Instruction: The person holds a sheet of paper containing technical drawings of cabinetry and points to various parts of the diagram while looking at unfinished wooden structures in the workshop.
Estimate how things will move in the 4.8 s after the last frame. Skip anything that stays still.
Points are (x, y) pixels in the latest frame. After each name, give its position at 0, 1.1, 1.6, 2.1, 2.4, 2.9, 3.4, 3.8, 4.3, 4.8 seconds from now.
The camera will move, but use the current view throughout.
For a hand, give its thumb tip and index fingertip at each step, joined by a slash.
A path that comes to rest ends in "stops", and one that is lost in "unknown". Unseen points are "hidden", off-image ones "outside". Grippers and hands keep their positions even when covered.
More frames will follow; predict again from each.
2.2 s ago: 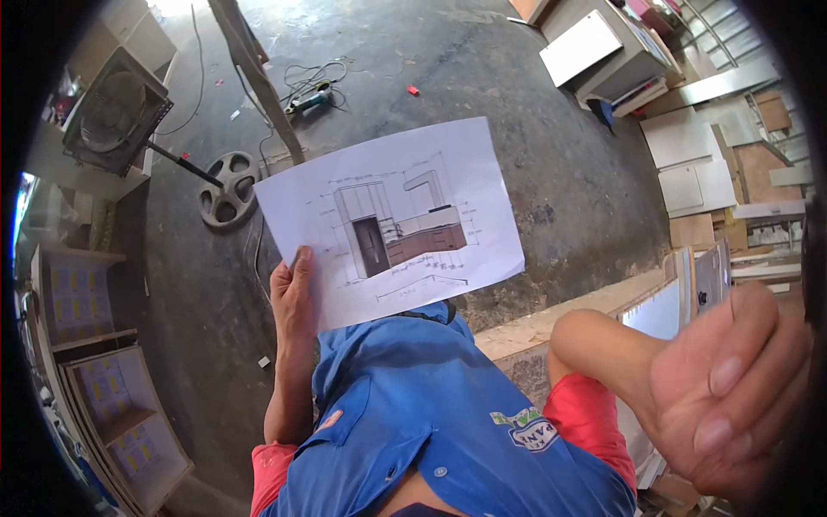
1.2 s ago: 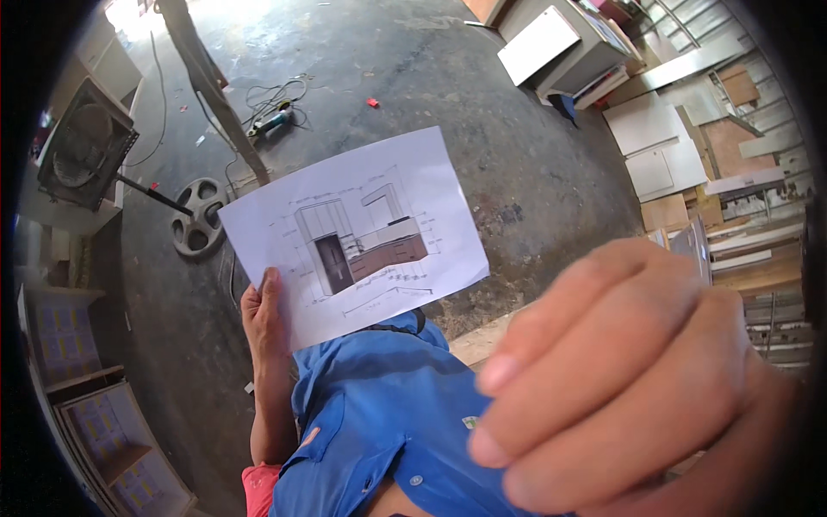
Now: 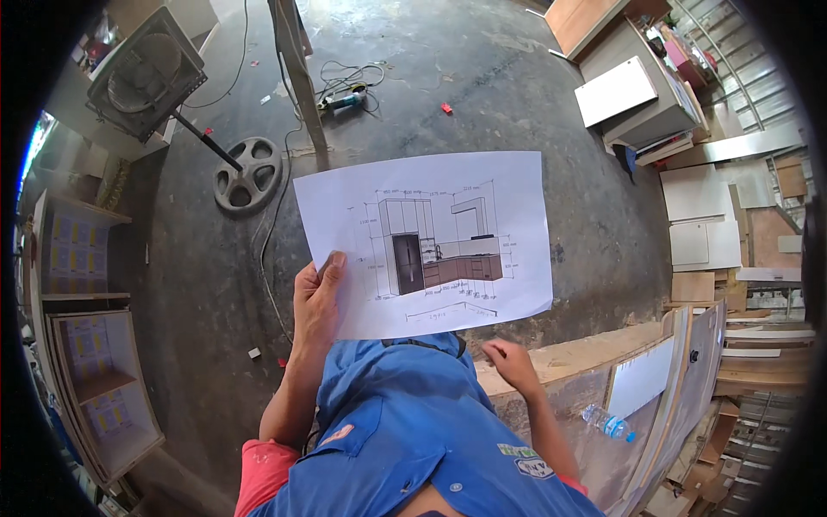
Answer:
paper sheet with cabinet drawing: (429, 246) (459, 220) (454, 215) (450, 216) (454, 221) (455, 219) (450, 223) (450, 222) (444, 221) (443, 222)
left hand: (337, 253)/(354, 253) (359, 222)/(374, 224) (350, 231)/(365, 227) (346, 230)/(364, 226) (344, 232)/(365, 228) (347, 228)/(367, 224) (349, 232)/(368, 230) (355, 223)/(368, 225) (351, 219)/(362, 219) (351, 217)/(362, 220)
right hand: (486, 351)/(485, 353) (492, 361)/(495, 372) (497, 364)/(499, 372) (454, 403)/(509, 413) outside/(464, 501) (400, 512)/(477, 491) (480, 354)/(484, 358) (475, 372)/(479, 379) stops

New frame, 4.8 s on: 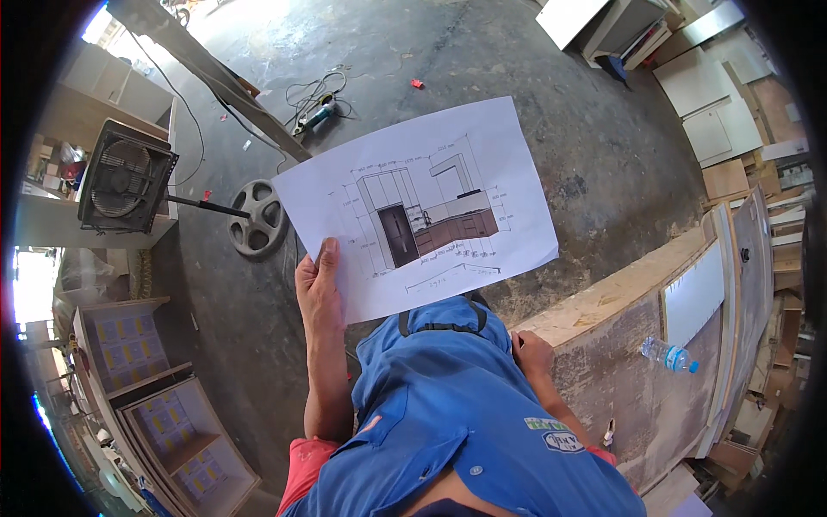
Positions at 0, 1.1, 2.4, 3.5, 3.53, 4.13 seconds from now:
paper sheet with cabinet drawing: (416, 209) (420, 212) (422, 211) (385, 214) (387, 213) (379, 208)
left hand: (327, 239)/(341, 236) (331, 234)/(346, 232) (331, 235)/(346, 232) (292, 257)/(309, 245) stops

